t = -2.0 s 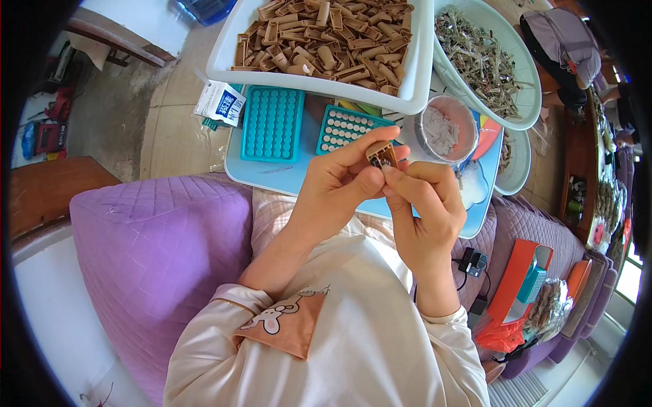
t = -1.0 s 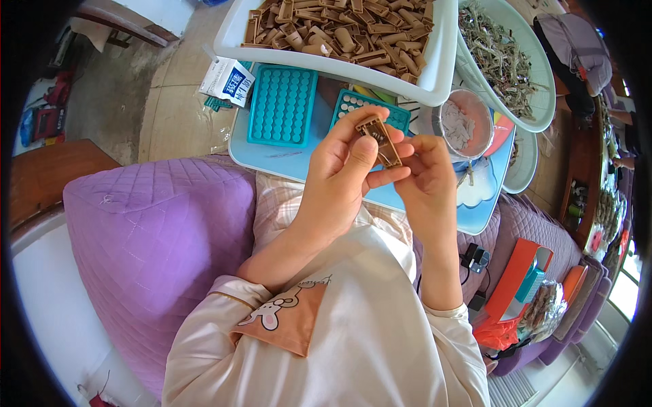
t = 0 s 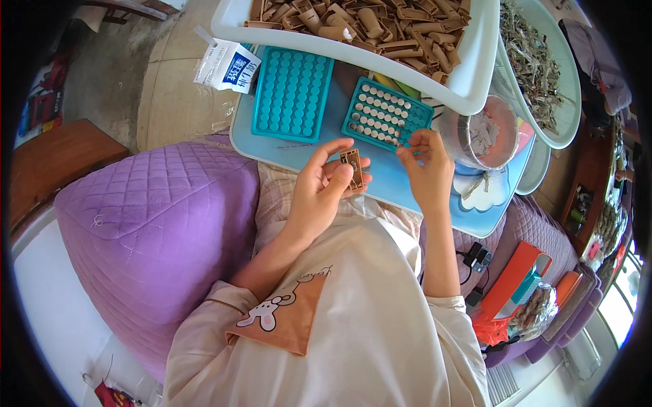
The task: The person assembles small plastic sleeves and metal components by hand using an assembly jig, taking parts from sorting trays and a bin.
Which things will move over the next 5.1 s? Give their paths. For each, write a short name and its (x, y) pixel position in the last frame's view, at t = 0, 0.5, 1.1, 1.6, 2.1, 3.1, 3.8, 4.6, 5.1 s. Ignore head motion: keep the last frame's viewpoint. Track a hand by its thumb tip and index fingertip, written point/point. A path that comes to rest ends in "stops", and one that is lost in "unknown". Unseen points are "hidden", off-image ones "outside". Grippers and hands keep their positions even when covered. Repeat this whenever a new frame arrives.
brown plastic half sleeve: (351, 169) (364, 170) (351, 165) (360, 167) (365, 171) (373, 168) (366, 172) (391, 177) (362, 132)
metal component with light wire: (347, 161) (362, 161) (350, 164) (359, 166) (366, 166) (373, 167) (367, 162) (393, 176) (388, 131)
silver button cell: (398, 149) (371, 161) hidden hidden hidden hidden hidden hidden hidden
silver button cell: hidden hidden (395, 141) (400, 137) (395, 158) (382, 171) hidden hidden hidden
left hand: (350, 166)/(355, 146) (361, 169)/(366, 147) (353, 168)/(363, 156) (359, 171)/(370, 158) (365, 177)/(371, 156) (373, 176)/(382, 163) (368, 166)/(379, 158) (397, 192)/(405, 173) (365, 124)/(373, 106)
right hand: (398, 153)/(408, 143) (382, 163)/(391, 155) (402, 147)/(414, 137) (407, 140)/(415, 134) (400, 160)/(401, 151) (388, 168)/(400, 161) (402, 162)/(405, 155) (410, 180)/(410, 153) (426, 19)/(423, 12)

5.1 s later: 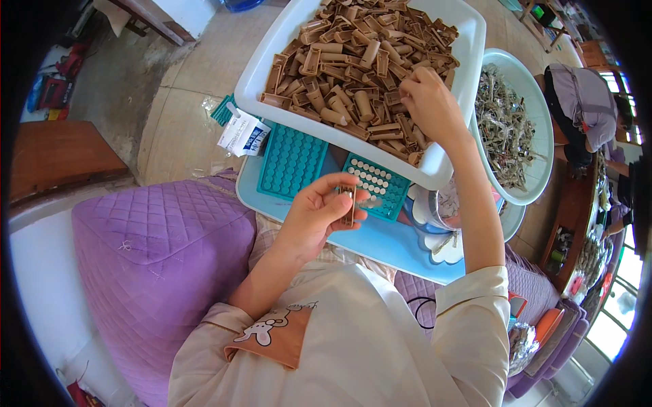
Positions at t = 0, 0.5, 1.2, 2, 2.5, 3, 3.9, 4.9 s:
brown plastic half sleeve: (345, 205) (352, 171) (409, 150) (435, 150) (437, 164) (439, 184) (428, 211) (382, 217)
brown plastic half sleeve: hidden (431, 77) (465, 137) (460, 160) (446, 167) (450, 187) (434, 204) (384, 210)
metal component with light wire: (365, 205) (374, 173) (423, 142) (434, 143) (428, 134) (430, 146) (409, 173) (371, 180)
left hand: (348, 199)/(356, 183) (346, 155)/(358, 141) (418, 137)/(418, 127) (428, 145)/(430, 120) (437, 179)/(437, 147) (435, 196)/(438, 161) (437, 223)/(435, 187) (398, 227)/(391, 210)
right hand: (409, 99)/(407, 92) (430, 91)/(431, 75) (460, 147)/(463, 127) (450, 177)/(459, 162) (435, 187)/(446, 175) (435, 201)/(447, 190) (408, 213)/(417, 195) (443, 218)/(444, 207)

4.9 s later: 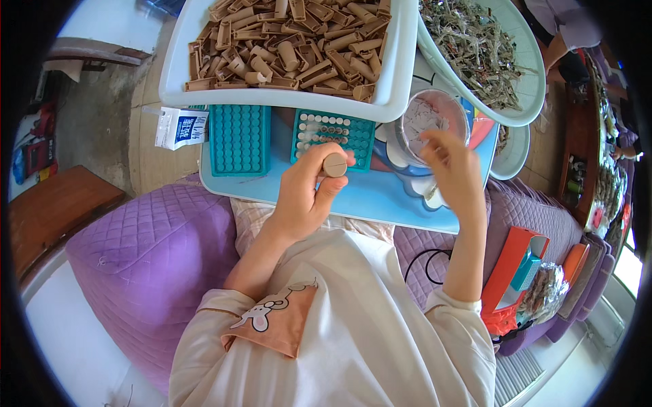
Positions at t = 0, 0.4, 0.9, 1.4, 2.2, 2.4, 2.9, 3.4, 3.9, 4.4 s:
brown plastic half sleeve: (334, 169) (319, 156) (355, 186) (376, 197) (388, 211) (430, 212) hidden hidden hidden hidden
brown plastic half sleeve: (335, 160) (328, 157) (363, 186) (383, 199) (395, 212) (437, 212) hidden hidden hidden hidden
metal component with light wire: (298, 129) (287, 137) (343, 185) (395, 233) (436, 195) (444, 187) hidden hidden hidden hidden
small translucent plastic tab: hidden hidden (382, 172) (392, 180) (402, 193) (461, 203) hidden hidden hidden hidden
left hand: (355, 177)/(346, 158) (334, 172)/(335, 147) (339, 161)/(380, 166) (371, 171)/(403, 180) (391, 192)/(412, 200) (420, 196)/(432, 189) (351, 130)/(365, 112) (241, 54)/(255, 38) outside outside
right hand: (423, 157)/(422, 143) (439, 117)/(433, 112) (403, 177)/(386, 153) (404, 182)/(399, 172) (409, 203)/(412, 194) (463, 208)/(470, 193) (511, 72)/(519, 67) unknown

